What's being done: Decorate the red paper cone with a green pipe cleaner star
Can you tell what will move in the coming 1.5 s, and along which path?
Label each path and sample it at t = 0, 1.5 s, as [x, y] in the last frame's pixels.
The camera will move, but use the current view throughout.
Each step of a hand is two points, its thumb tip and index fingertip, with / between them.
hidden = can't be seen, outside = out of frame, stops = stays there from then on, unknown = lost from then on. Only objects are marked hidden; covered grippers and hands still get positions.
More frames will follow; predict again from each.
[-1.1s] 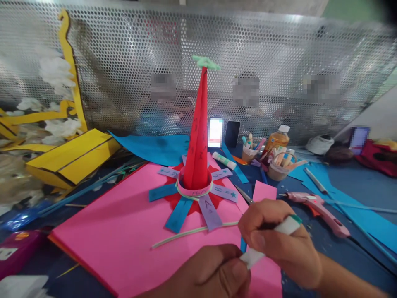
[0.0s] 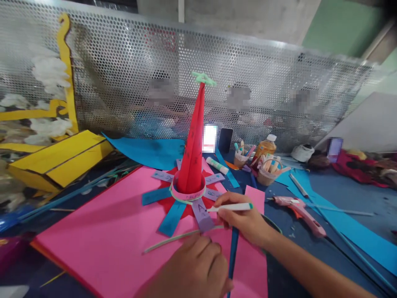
white marker with green end: [231, 208] [225, 214]
left hand: [226, 269]/[219, 264] [216, 269]/[211, 255]
right hand: [215, 210]/[213, 211] [213, 216]/[214, 221]

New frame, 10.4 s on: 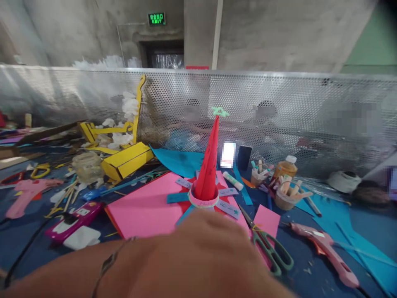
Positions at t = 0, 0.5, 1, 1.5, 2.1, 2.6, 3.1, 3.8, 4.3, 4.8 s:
red paper cone hat with green star and lettered strips: [207, 174] [207, 174] [207, 174] [206, 173] [194, 160] [194, 159] [202, 176] [206, 172] [208, 179] [207, 178]

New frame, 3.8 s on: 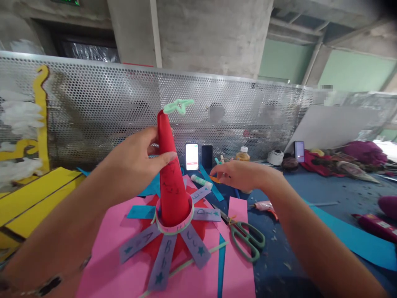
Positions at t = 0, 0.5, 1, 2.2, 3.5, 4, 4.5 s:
red paper cone hat with green star and lettered strips: [172, 187] [175, 195] [172, 195] [167, 200] [161, 186] [160, 194] [159, 194]
left hand: [176, 152]/[173, 141] [179, 152]/[180, 136] [180, 149]/[183, 141] [178, 137]/[175, 131] [175, 147]/[170, 145] [178, 152]/[176, 150] [179, 153]/[175, 151]
right hand: [222, 178]/[212, 178] [221, 180]/[210, 182] [206, 186]/[191, 170] [212, 181]/[187, 174] [229, 174]/[225, 175] [221, 191]/[222, 186] [221, 193]/[221, 188]

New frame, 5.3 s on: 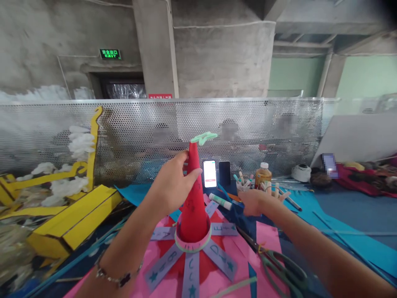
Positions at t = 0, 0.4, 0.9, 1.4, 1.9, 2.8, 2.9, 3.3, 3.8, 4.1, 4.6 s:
red paper cone hat with green star and lettered strips: [194, 207] [199, 210] [200, 220] stops
blue pen: hidden [228, 185] [223, 194] [221, 191] [242, 178] [256, 180] [258, 179] [259, 187] [280, 188] [261, 170] [241, 168]
left hand: [200, 168]/[198, 160] [200, 170]/[196, 154] [218, 188]/[202, 201] [217, 192]/[205, 209] [211, 186]/[200, 200] [222, 188]/[215, 205] [224, 189]/[215, 208] [229, 199]/[216, 217] [245, 207]/[233, 225] [239, 182]/[224, 209] [227, 179]/[212, 202]

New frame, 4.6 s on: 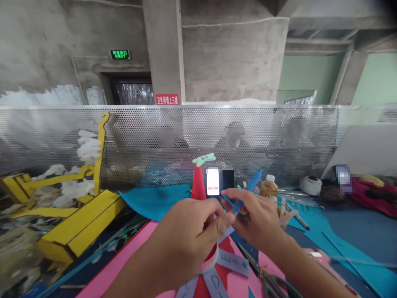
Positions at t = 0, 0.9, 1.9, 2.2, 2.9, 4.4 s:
red paper cone hat with green star and lettered strips: [198, 189] [198, 230] [203, 245] [204, 245] [204, 254] [205, 247]
blue pen: [246, 195] hidden outside outside outside outside
left hand: [229, 210]/[212, 234] [205, 205]/[200, 198] [216, 211]/[209, 206] [216, 209]/[208, 204] [223, 219]/[206, 219] [224, 220]/[208, 222]

